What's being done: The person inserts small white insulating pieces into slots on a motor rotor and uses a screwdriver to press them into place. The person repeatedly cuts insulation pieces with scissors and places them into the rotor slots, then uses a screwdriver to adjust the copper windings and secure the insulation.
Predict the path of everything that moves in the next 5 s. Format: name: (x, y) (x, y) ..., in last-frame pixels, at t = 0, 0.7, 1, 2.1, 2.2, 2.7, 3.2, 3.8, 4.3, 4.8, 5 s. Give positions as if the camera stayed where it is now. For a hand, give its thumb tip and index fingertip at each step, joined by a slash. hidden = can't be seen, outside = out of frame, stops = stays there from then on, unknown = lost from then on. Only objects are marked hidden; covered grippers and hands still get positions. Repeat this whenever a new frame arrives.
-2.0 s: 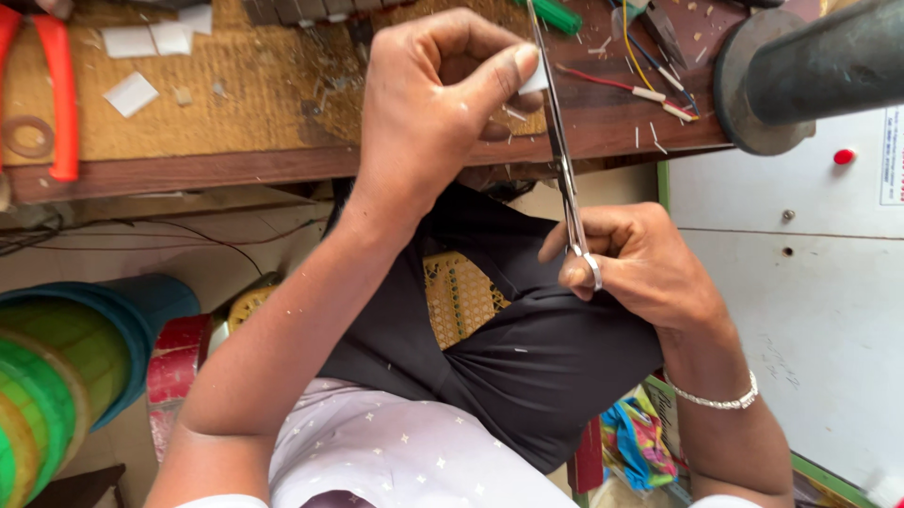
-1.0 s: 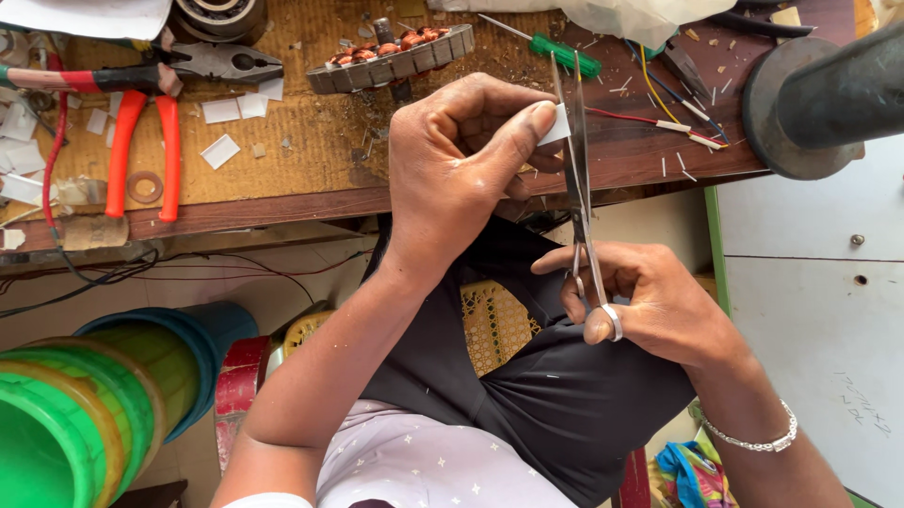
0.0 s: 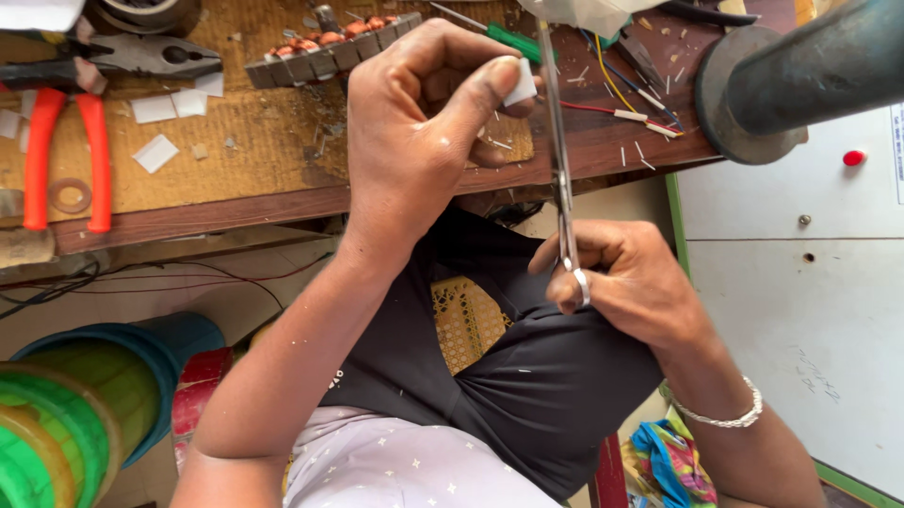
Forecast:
steel scissors: (559, 155) (614, 68) stops
small white insulation piece: (521, 82) (468, 164) (470, 168) (501, 165) (497, 160) (522, 153) (512, 179) (491, 217) (482, 207) (501, 189) (492, 192)
left hand: (507, 75)/(510, 71) (451, 169)/(450, 161) (461, 172)/(460, 166) (499, 175)/(482, 163) (503, 176)/(487, 154) (511, 163)/(507, 142) (484, 188)/(493, 162) (481, 221)/(482, 208) (470, 213)/(466, 206) (485, 194)/(482, 181) (472, 198)/(469, 178)
right hand: (552, 291)/(546, 265) (546, 159)/(538, 117) (483, 170)/(478, 146) (504, 157)/(513, 148) (509, 156)/(516, 143) (527, 155)/(526, 125) (511, 189)/(517, 153) (503, 225)/(502, 211) (495, 216)/(497, 194) (503, 179)/(512, 167) (497, 205)/(504, 174)

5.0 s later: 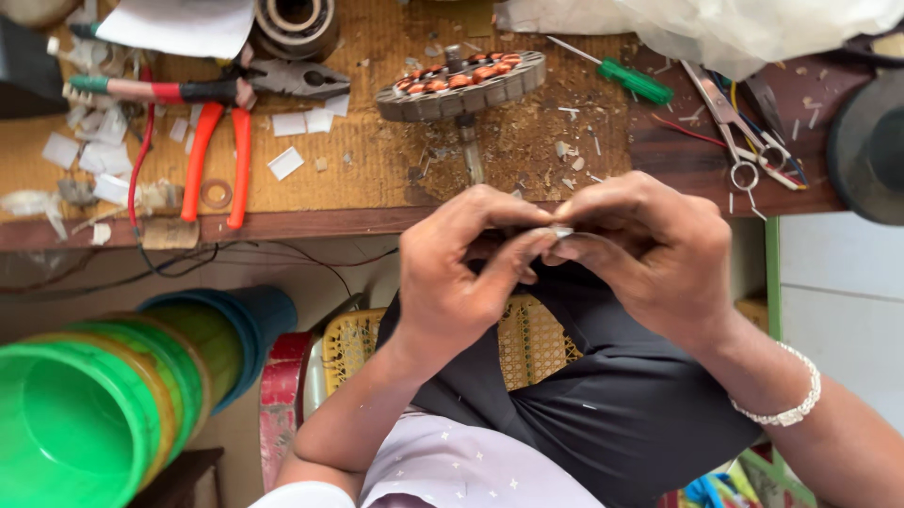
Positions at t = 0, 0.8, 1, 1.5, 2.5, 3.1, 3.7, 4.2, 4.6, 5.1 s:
small white insulation piece: (561, 231) (563, 253) (565, 232) (651, 115) (534, 83) (525, 94) (503, 91) (510, 112) (518, 103) hidden
motor rotor with copper windings and shaft: (460, 89) (460, 89) (460, 89) (473, 52) (474, 83) (478, 88) (460, 81) (489, 105) (496, 105) (497, 94)
left hand: (541, 236)/(540, 217) (550, 259)/(546, 239) (558, 245)/(537, 214) (490, 69)/(481, 22) (502, 108)/(486, 50) (494, 114)/(498, 48) (474, 100)/(481, 43) (501, 133)/(496, 78) (514, 124)/(494, 76) (506, 120)/(489, 65)
right hand: (564, 244)/(575, 214) (581, 251)/(589, 242) (596, 229)/(593, 217) (658, 95)/(684, 91) (546, 81)/(551, 73) (543, 93)/(544, 89) (524, 99)/(527, 87) (535, 113)/(531, 110) (530, 105)/(520, 102) (524, 92)/(503, 91)

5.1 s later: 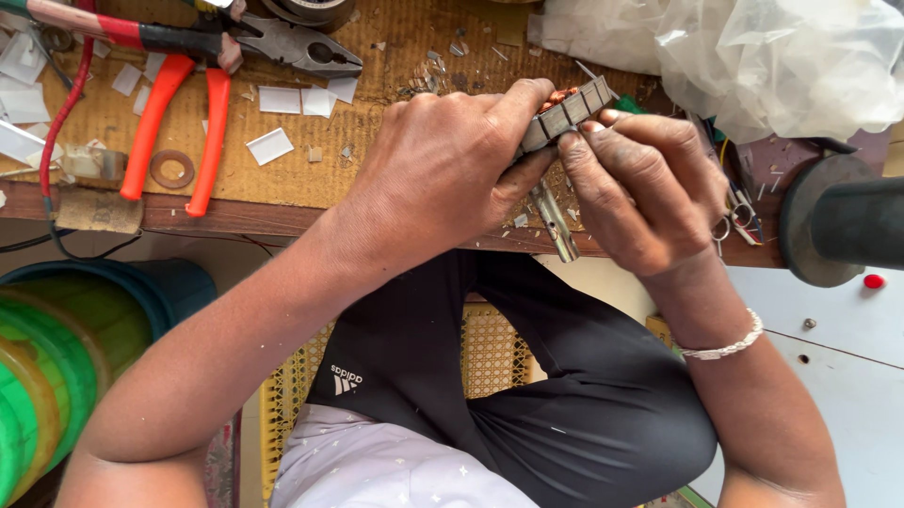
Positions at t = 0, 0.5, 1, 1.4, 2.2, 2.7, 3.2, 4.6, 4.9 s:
motor rotor with copper windings and shaft: (544, 124) (529, 113) (516, 107) (512, 106) (512, 185) (526, 181) (520, 168) (512, 159) (520, 163)
left hand: (544, 153)/(537, 87) (534, 151)/(524, 92) (514, 146)/(533, 84) (510, 145)/(528, 84) (524, 221)/(499, 153) (537, 209)/(517, 154) (531, 206)/(515, 154) (514, 198)/(507, 157) (525, 202)/(506, 158)
right hand: (579, 131)/(565, 130) (570, 131)/(562, 121) (564, 136)/(544, 121) (552, 133)/(537, 120) (530, 212)/(542, 146) (528, 190)/(552, 140) (538, 179)/(552, 138) (530, 185)/(536, 141) (595, 163)/(617, 105)

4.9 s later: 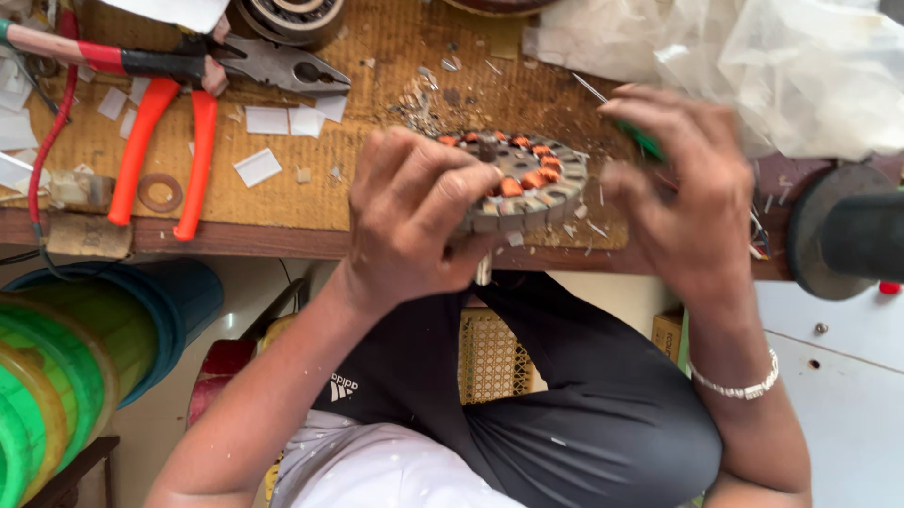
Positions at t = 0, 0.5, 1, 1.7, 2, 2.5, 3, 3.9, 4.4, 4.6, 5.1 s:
motor rotor with copper windings and shaft: (501, 181) (501, 194) (497, 190) (510, 127) (512, 128) (516, 132) (502, 133) (509, 179) (531, 149) (540, 156) (550, 181)
green-handled screwdriver: (634, 133) (690, 137) (610, 279) (623, 210) (622, 205) (617, 221) (596, 232) (626, 229) (659, 210) (602, 202) (611, 219)
left hand: (509, 219)/(485, 177) (491, 224)/(506, 192) (480, 208)/(487, 175) (520, 161)/(537, 75) (514, 155)/(537, 83) (521, 155)/(542, 77) (510, 154)/(539, 94) (498, 195)/(542, 165) (536, 182)/(507, 120) (550, 205)/(520, 145) (501, 268)/(625, 125)
right hand: (584, 178)/(607, 119) (687, 153)/(681, 124) (589, 291)/(589, 249) (599, 209)/(605, 160) (598, 204)/(605, 155) (588, 218)/(595, 168) (571, 231)/(573, 176) (619, 241)/(636, 218) (646, 217)/(647, 178) (595, 208)/(596, 164) (601, 222)/(606, 183)

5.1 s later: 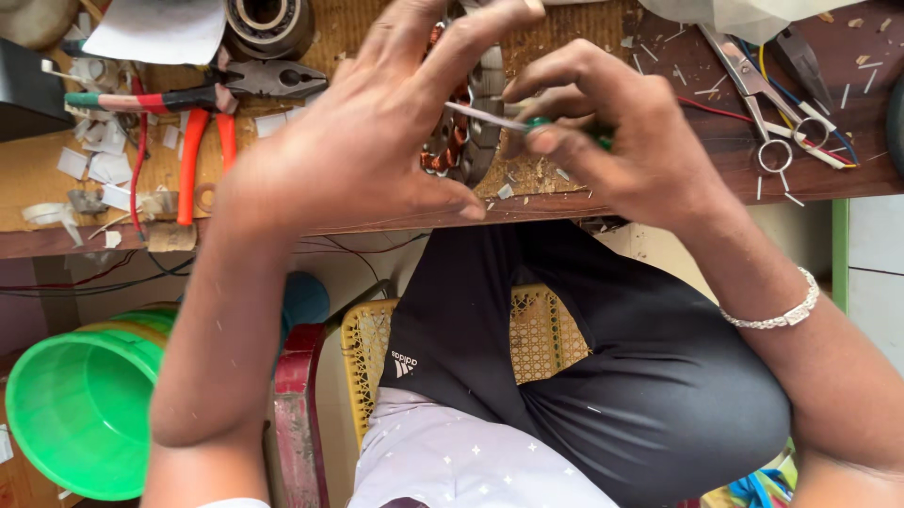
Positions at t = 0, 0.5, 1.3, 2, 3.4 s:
motor rotor with copper windings and shaft: (463, 106) (356, 130) (362, 146) (396, 122) (391, 101)
green-handled screwdriver: (537, 127) (490, 157) (407, 185) (501, 167) (462, 171)
left hand: (463, 209)/(500, 22) (430, 230)/(309, 78) (448, 241)/(340, 104) (413, 227)/(397, 61) (453, 200)/(371, 33)
right hand: (528, 133)/(525, 91) (477, 171)/(453, 114) (460, 222)/(415, 172) (474, 164)/(441, 127) (437, 171)/(424, 98)

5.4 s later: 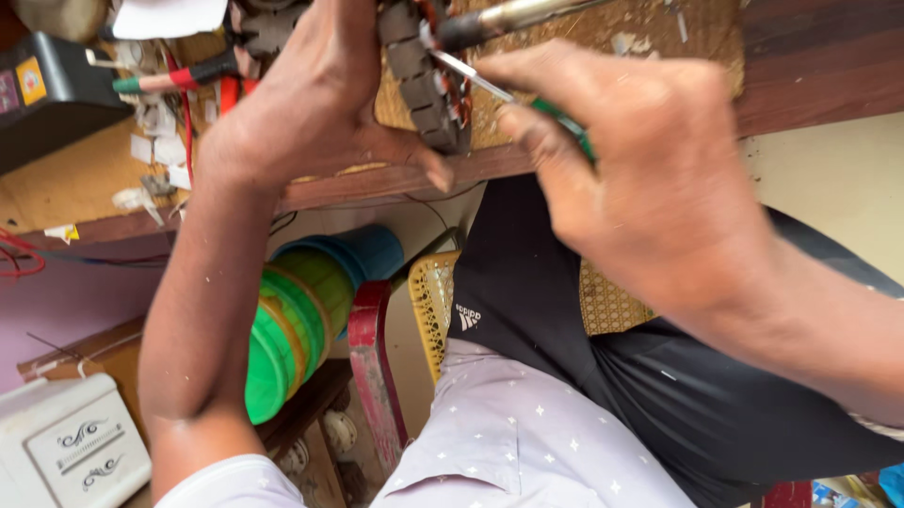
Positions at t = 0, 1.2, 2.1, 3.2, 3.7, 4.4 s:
motor rotor with copper windings and shaft: (424, 59) (400, 73) (449, 43) (412, 81) outside (417, 18)
green-handled screwdriver: (544, 110) (524, 137) (550, 65) (725, 1) outside outside
left hand: (437, 186)/outside (472, 191)/(310, 29) (458, 152)/outside (514, 148)/(317, 37) (436, 15)/outside (437, 35)/outside
right hand: (513, 117)/(490, 63) (508, 158)/(495, 109) (524, 84)/(503, 46) (673, 56)/outside outside outside

